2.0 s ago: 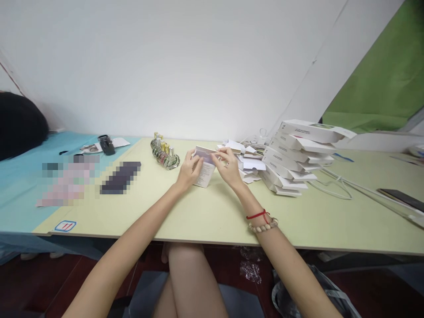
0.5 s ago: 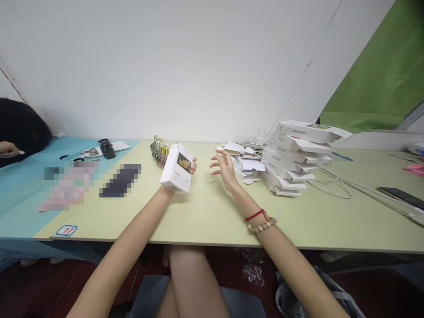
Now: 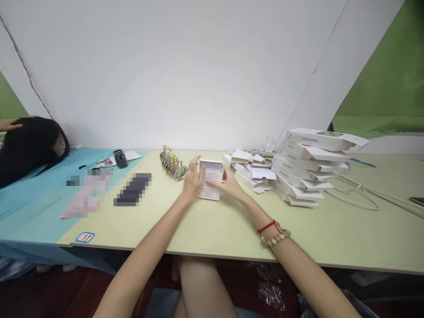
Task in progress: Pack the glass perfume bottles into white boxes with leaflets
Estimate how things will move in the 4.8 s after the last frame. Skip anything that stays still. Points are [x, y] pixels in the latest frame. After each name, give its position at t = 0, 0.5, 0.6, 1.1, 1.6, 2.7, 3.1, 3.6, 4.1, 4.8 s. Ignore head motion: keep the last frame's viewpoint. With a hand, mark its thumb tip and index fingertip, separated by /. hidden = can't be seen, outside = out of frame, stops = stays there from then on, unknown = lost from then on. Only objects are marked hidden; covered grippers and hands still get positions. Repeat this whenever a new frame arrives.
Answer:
white perfume box with dark yellow picture: [211, 180] [216, 176] [216, 176] [215, 175] [216, 175] [218, 172] [213, 169] [211, 170] [208, 171] [193, 169]
round glass perfume bottle with gold cap: hidden hidden hidden hidden [167, 168] [203, 181] [209, 186] stops
left hand: [203, 168]/[202, 158] [184, 173]/[173, 169] [185, 174]/[175, 171] [187, 176]/[173, 168] [174, 173]/[166, 168] [207, 176]/[203, 180] [197, 169]/[194, 163] [190, 173]/[181, 165] [186, 169]/[172, 157] [190, 164]/[186, 158]
right hand: [209, 182]/[212, 166] [215, 177]/[220, 165] [215, 178]/[220, 165] [215, 177]/[220, 164] [215, 178]/[220, 165] [218, 176]/[226, 159] [218, 174]/[222, 160] [215, 177]/[218, 162] [216, 177]/[218, 162] [206, 191]/[208, 170]

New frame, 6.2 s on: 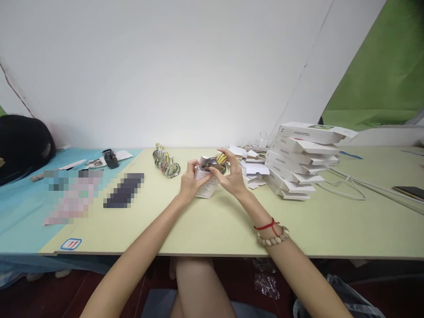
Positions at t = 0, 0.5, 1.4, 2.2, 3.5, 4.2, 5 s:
left hand: [210, 176]/[199, 167] [209, 176]/[198, 168] [209, 176]/[204, 166] [209, 176]/[201, 162] [205, 174]/[204, 169] [203, 171]/[202, 170] [199, 173]/[200, 169]
right hand: [212, 169]/[218, 150] [209, 170]/[205, 171] [217, 167]/[212, 162] [220, 168]/[213, 164] [218, 166]/[213, 162] [215, 168]/[213, 166] [215, 167]/[211, 160]

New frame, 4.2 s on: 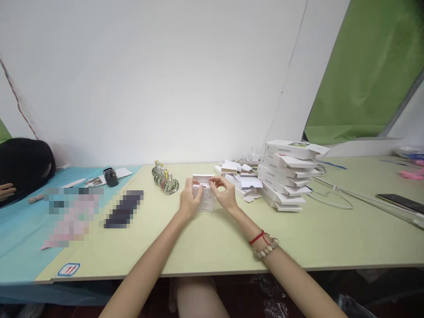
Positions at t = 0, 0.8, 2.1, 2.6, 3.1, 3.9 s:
right hand: [212, 183]/[210, 181] [212, 182]/[207, 175] [209, 186]/[202, 184] [211, 183]/[203, 181] [210, 182]/[203, 179] [203, 201]/[205, 178]

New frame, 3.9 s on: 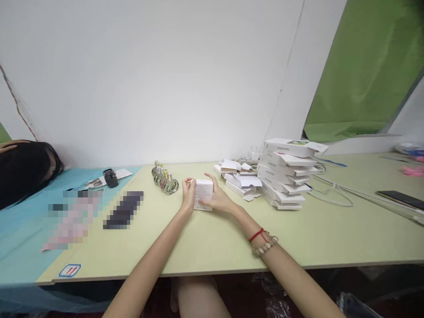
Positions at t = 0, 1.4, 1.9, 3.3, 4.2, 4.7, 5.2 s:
white perfume box with dark yellow picture: [203, 194] [206, 180] [199, 170] [198, 163] stops
left hand: [195, 181]/[192, 180] [200, 200]/[198, 190] [205, 203]/[204, 198] [193, 194]/[196, 193] [192, 199]/[193, 199] stops
right hand: [203, 201]/[204, 177] [208, 190]/[213, 182] [202, 179]/[208, 172] [202, 182]/[204, 179] [198, 195]/[200, 189] [198, 195]/[198, 192] unknown

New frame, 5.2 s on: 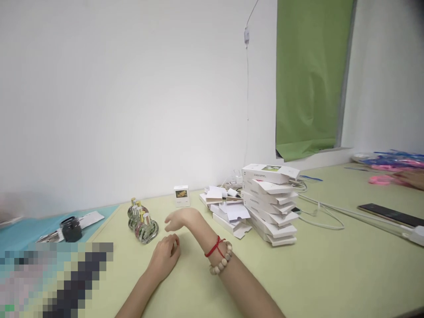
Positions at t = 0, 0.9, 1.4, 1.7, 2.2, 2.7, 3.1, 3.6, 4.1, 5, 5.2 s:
white perfume box with green flower picture: [268, 172] [268, 172] [239, 185] [220, 193] [192, 205] [194, 221] [198, 231] [171, 228] [170, 233] [178, 234] [179, 231]
left hand: [177, 246]/[178, 248] [178, 247]/[180, 251] [178, 247]/[180, 249] [178, 247]/[180, 249] [178, 241]/[175, 230] [181, 244]/[177, 230] [192, 247]/[179, 223] [183, 237]/[168, 223] [167, 228]/[170, 224] [174, 232]/[182, 228] [176, 228]/[181, 228]

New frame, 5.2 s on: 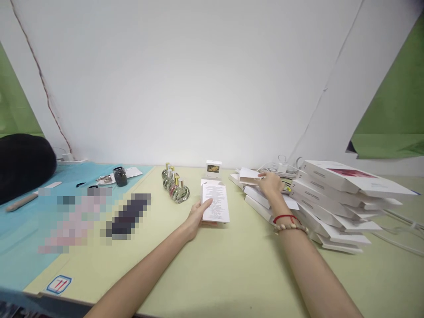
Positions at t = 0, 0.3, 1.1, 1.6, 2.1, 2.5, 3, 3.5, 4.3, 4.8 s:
white perfume box with green flower picture: [215, 202] [208, 201] [210, 216] [210, 216] [210, 216] [210, 216] [210, 216] [210, 216] [207, 215] [197, 198]
white cardboard insert: [250, 176] [251, 158] [200, 185] [207, 191] [214, 198] [210, 190] [205, 193] [206, 197] [258, 190] [250, 185]
left hand: [212, 199]/[214, 200] [206, 197]/[198, 193] [206, 192]/[197, 182] [192, 183]/[203, 188] [195, 193]/[207, 181] [199, 189]/[213, 186] [203, 188]/[210, 184] unknown
right hand: [259, 180]/[259, 178] [266, 156]/[262, 152] [210, 169]/[208, 164] [212, 192]/[203, 171] [198, 193]/[195, 184] [205, 167]/[200, 177] [198, 179]/[197, 167] [203, 189]/[196, 192] [256, 182]/[244, 177] [254, 180]/[246, 183]

